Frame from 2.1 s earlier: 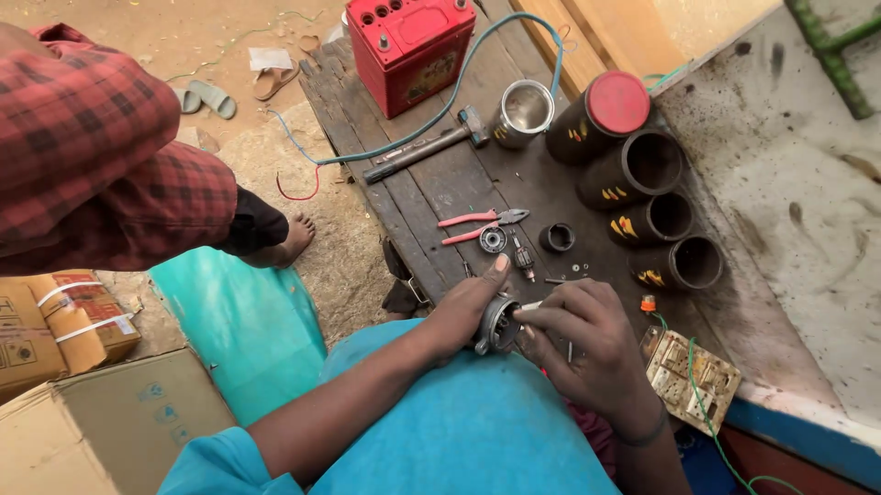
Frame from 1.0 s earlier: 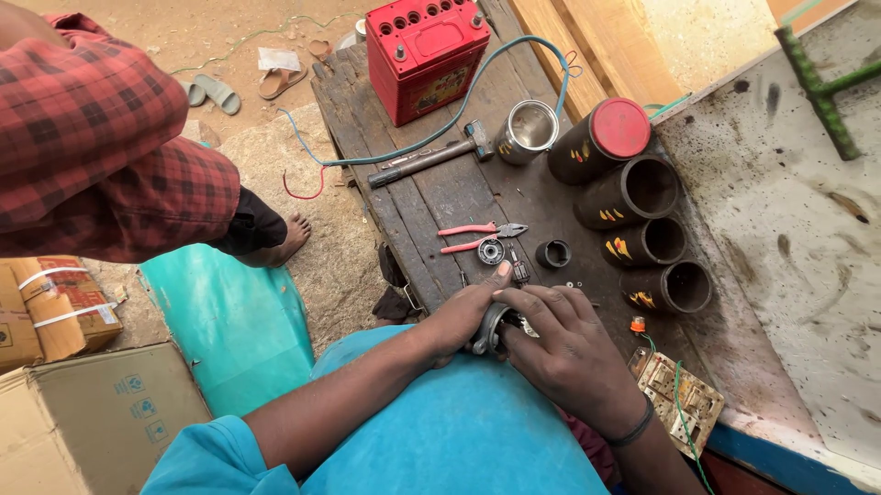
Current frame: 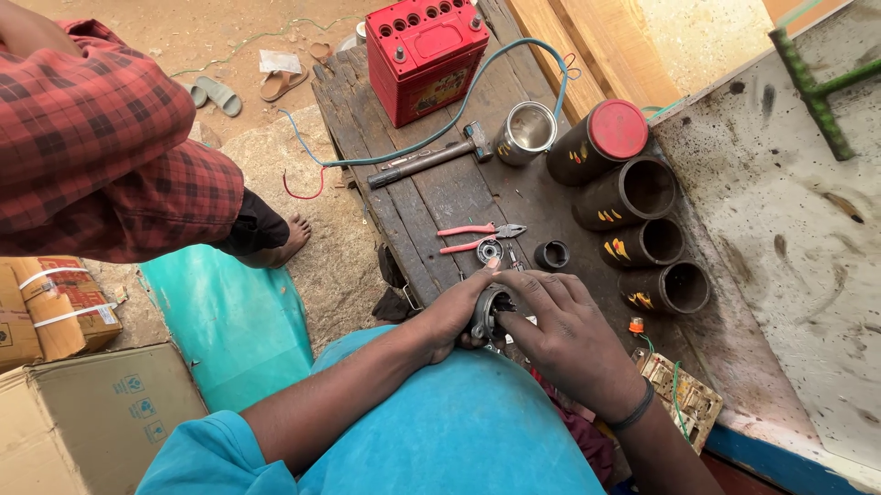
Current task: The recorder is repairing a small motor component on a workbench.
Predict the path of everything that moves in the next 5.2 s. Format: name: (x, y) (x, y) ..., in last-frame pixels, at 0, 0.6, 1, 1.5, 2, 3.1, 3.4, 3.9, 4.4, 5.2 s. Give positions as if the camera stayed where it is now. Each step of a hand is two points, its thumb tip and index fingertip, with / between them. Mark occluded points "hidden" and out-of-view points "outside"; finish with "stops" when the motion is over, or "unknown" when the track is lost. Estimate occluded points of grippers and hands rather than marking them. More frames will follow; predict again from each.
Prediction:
round grey metal motor end housing: (493, 313) (491, 313) (490, 317) (519, 301) (538, 331) (530, 319) (541, 335) (543, 338) (549, 337) (565, 343)
left hand: (494, 259)/(513, 303) (492, 258)/(509, 297) (493, 258)/(509, 299) (495, 286)/(509, 253) (531, 338)/(539, 270) (530, 334)/(534, 278) (533, 347)/(538, 296) (543, 355)/(543, 303) (545, 357)/(554, 302) (539, 365)/(541, 327)
right hand: (515, 332)/(508, 316) (507, 333)/(503, 316) (504, 333)/(501, 314) (552, 315)/(554, 296) (544, 341)/(553, 316) (547, 337)/(552, 320) (550, 347)/(553, 336) (549, 344)/(553, 332) (552, 343)/(558, 333) (555, 347)/(573, 333)

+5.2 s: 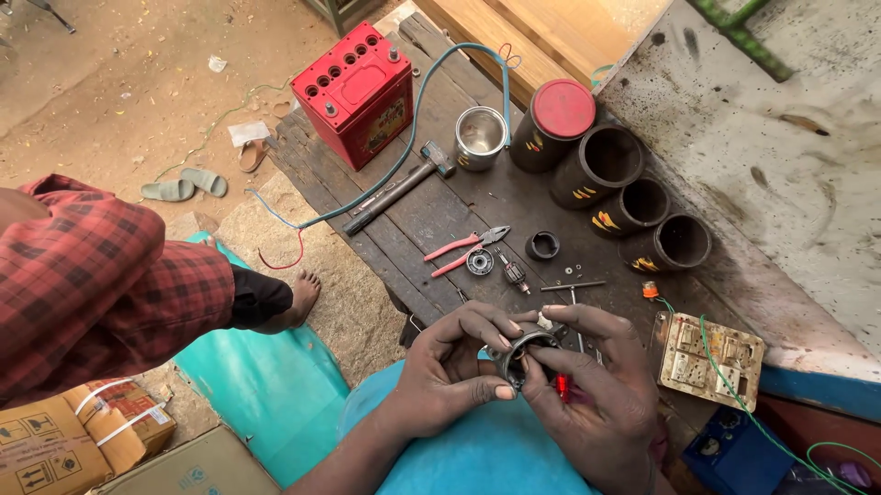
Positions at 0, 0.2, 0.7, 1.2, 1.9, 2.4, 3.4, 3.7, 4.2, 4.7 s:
left hand: (510, 388)/(503, 349) (512, 391)/(504, 352) (511, 391)/(503, 356) (518, 384)/(516, 336) (518, 381)/(532, 332) (523, 383)/(537, 335) (500, 383)/(518, 326) (498, 380)/(518, 324) (506, 384)/(523, 333) (511, 386)/(527, 339)
right hand: (521, 366)/(533, 349) (523, 367)/(534, 349) (521, 365)/(533, 349) (542, 354)/(544, 341) (547, 361)/(550, 341) (551, 358)/(555, 340) (529, 366)/(534, 344) (526, 367)/(528, 346) (542, 358)/(541, 343) (541, 353)/(550, 342)

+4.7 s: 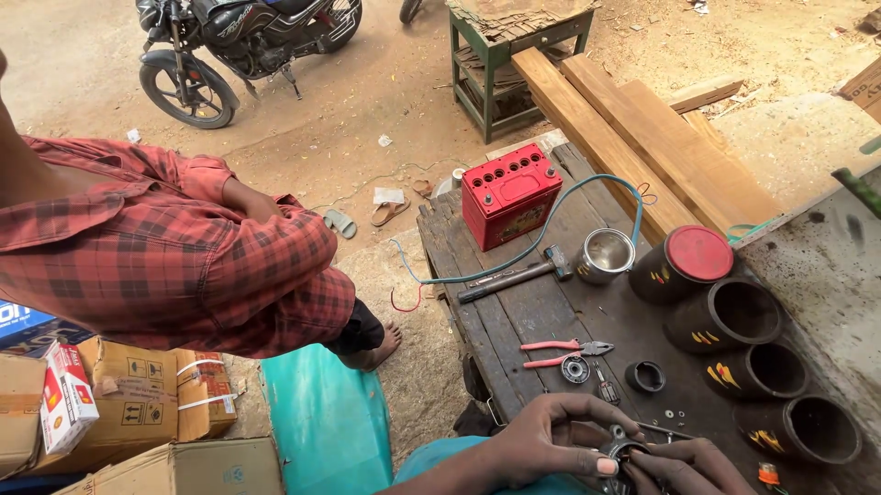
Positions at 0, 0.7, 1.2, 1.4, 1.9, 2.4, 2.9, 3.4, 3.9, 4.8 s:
round grey metal motor end housing: (622, 458) (619, 462) (620, 462) (620, 462) (622, 463) (625, 463) (621, 460) (619, 462) (617, 466) (590, 486)
left hand: (605, 467)/(625, 431) (603, 465)/(624, 427) (604, 463)/(625, 427) (605, 463)/(627, 427) (604, 467)/(628, 429) (606, 465)/(629, 428) (606, 463)/(629, 427) (607, 464)/(627, 426) (604, 463)/(627, 427) (578, 479)/(609, 445)
right hand: (624, 456)/(639, 448) (624, 469)/(632, 455) (621, 469)/(631, 456) (621, 470)/(631, 451) (629, 470)/(632, 454) (627, 464)/(639, 451) (625, 460)/(638, 447) (623, 470)/(636, 448) (623, 475)/(629, 454) outside/(612, 477)

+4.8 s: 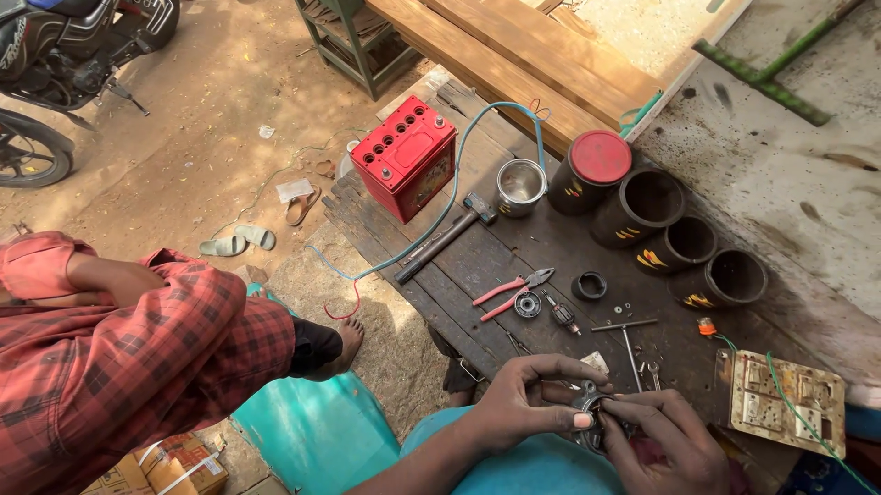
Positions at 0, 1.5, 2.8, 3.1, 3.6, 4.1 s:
round grey metal motor end housing: (593, 418) (600, 400) (609, 437) (616, 455) (613, 475) (615, 490)
left hand: (580, 421)/(597, 374) (590, 416)/(593, 367) (603, 453)/(602, 398) (615, 473)/(608, 416) outside/(600, 437) outside/(600, 446)
right hand: (602, 421)/(609, 401) (602, 397)/(605, 377) (615, 432)/(612, 415) (623, 445)/(621, 430) (616, 461)/(614, 444) (622, 482)/(616, 462)

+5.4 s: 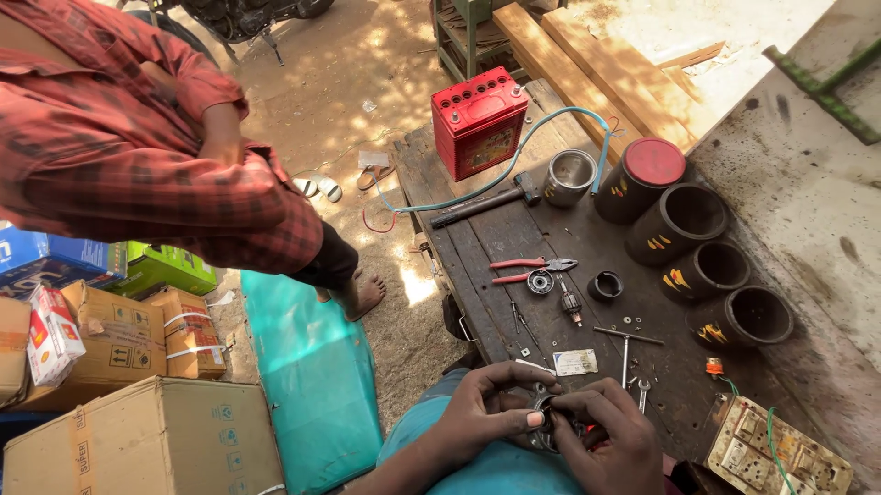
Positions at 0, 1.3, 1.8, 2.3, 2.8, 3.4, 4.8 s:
round grey metal motor end housing: (545, 419) (552, 422) (557, 391) (535, 360) (509, 338) (503, 337) (515, 318)
left hand: (535, 418)/(548, 381) (545, 419)/(558, 382) (555, 399)/(572, 358) (534, 362)/(556, 328) (509, 342)/(531, 303) (505, 340)/(527, 299) (506, 321)/(526, 293)
right hand: (557, 419)/(556, 400) (561, 424)/(564, 400) (562, 402)/(571, 387) (545, 368)/(549, 349) (520, 348)/(521, 326) (514, 350)/(517, 329) (515, 329)/(523, 311)

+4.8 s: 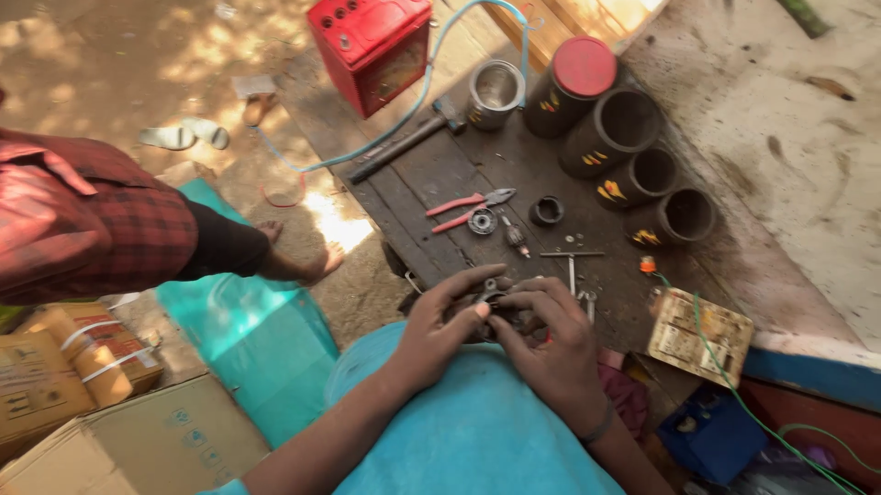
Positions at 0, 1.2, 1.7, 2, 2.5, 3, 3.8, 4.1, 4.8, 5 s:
round grey metal motor end housing: (494, 307) (481, 305) (480, 304) (482, 302) (458, 312) (446, 340) (457, 330) (459, 325) (466, 326) (475, 325)
left hand: (485, 314)/(498, 271) (487, 319)/(484, 275) (487, 319)/(484, 275) (488, 315)/(485, 275) (443, 304)/(456, 276) (428, 337)/(448, 309) (462, 343)/(465, 300) (461, 331)/(471, 302) (473, 326)/(478, 307) (468, 318)/(473, 310)
right hand: (496, 320)/(501, 298) (484, 316)/(499, 306) (483, 314)/(495, 310) (484, 314)/(497, 308) (554, 302)/(555, 298) (478, 315)/(490, 317) (479, 317)/(492, 319) (488, 317)/(498, 322) (507, 305)/(507, 308) (508, 332)/(502, 316)

